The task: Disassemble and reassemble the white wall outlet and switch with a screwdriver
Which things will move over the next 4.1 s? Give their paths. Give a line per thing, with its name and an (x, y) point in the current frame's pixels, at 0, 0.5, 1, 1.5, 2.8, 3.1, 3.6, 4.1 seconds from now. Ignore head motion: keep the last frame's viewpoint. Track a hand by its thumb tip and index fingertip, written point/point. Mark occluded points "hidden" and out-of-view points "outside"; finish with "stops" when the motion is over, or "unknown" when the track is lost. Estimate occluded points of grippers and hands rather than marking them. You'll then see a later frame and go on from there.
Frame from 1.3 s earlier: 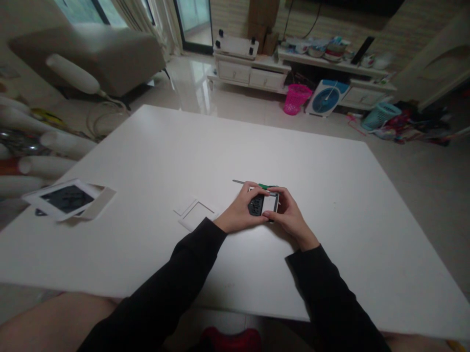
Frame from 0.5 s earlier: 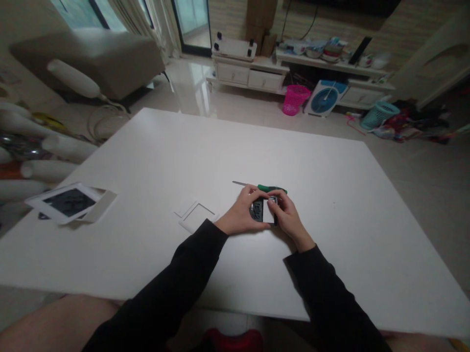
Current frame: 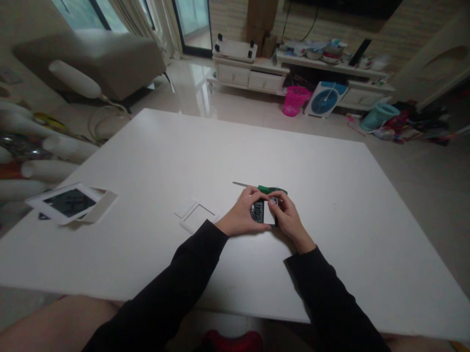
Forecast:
wall switch unit with black mechanism and white rocker: (264, 212) (264, 212) (262, 211) (255, 216) stops
small white rocker button: (185, 209) (185, 209) (185, 209) hidden (230, 211) (246, 214) stops
left hand: (270, 228)/(271, 202) (270, 228)/(271, 202) (266, 225)/(268, 201) (228, 205)/(225, 190) (230, 207)/(224, 207) (251, 206)/(248, 200) (251, 205)/(251, 202) (247, 209)/(251, 201)
right hand: (268, 201)/(268, 199) (266, 204)/(268, 199) (260, 213)/(264, 197) (255, 216)/(257, 201) (273, 198)/(267, 199) (260, 209)/(262, 202) (248, 225)/(252, 204) (248, 225)/(251, 207)

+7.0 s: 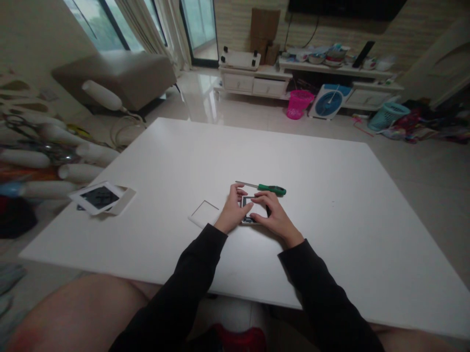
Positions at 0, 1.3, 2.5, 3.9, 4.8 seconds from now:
white switch cover frame: (204, 213) (204, 213) (196, 184) (253, 226) (257, 208)
left hand: (250, 204)/(243, 188) (231, 209)/(226, 192) (208, 191)/(204, 191) (252, 262)/(253, 221) (256, 229)/(250, 185)
right hand: (251, 213)/(251, 203) (276, 223)/(273, 219) (274, 224)/(273, 223) (276, 247)/(265, 250) (261, 225)/(265, 198)

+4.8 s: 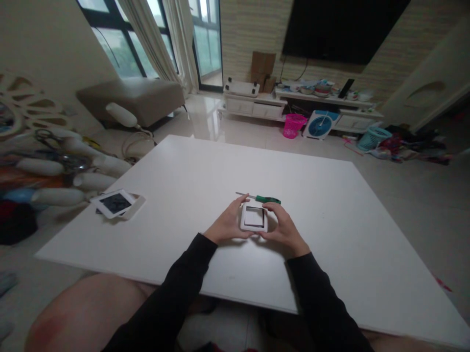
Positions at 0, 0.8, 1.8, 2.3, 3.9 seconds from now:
left hand: (253, 235)/(249, 196) (251, 230)/(248, 200) (249, 234)/(249, 207) (249, 234)/(249, 205) outside

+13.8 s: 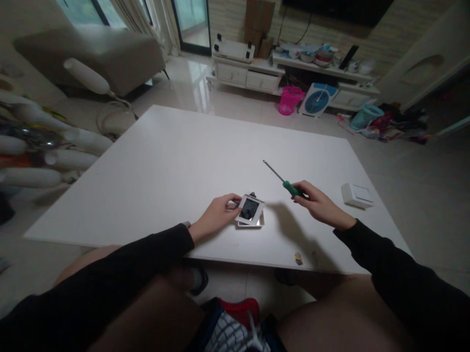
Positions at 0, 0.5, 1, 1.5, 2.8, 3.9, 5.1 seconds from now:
green-handled screwdriver: (287, 185) (289, 200) (289, 201) (287, 204) (286, 209) (288, 212) (295, 215)
white outlet cover frame: (250, 209) (255, 212) (233, 183) (229, 191) (206, 179) (205, 183) (205, 183)
black outlet module: (250, 209) (254, 211) (234, 183) (230, 192) stops
left hand: (242, 210)/(245, 204) (244, 213)/(246, 211) (224, 184)/(222, 182) (220, 191)/(221, 191) (197, 177)/(197, 175) (246, 235)/(252, 207) (241, 229)/(246, 203)
right hand: (292, 197)/(288, 192) (293, 208)/(293, 210) (293, 209)/(293, 210) (293, 212)/(292, 212) (293, 217)/(290, 216) (294, 218)/(293, 219) (303, 220)/(296, 219)

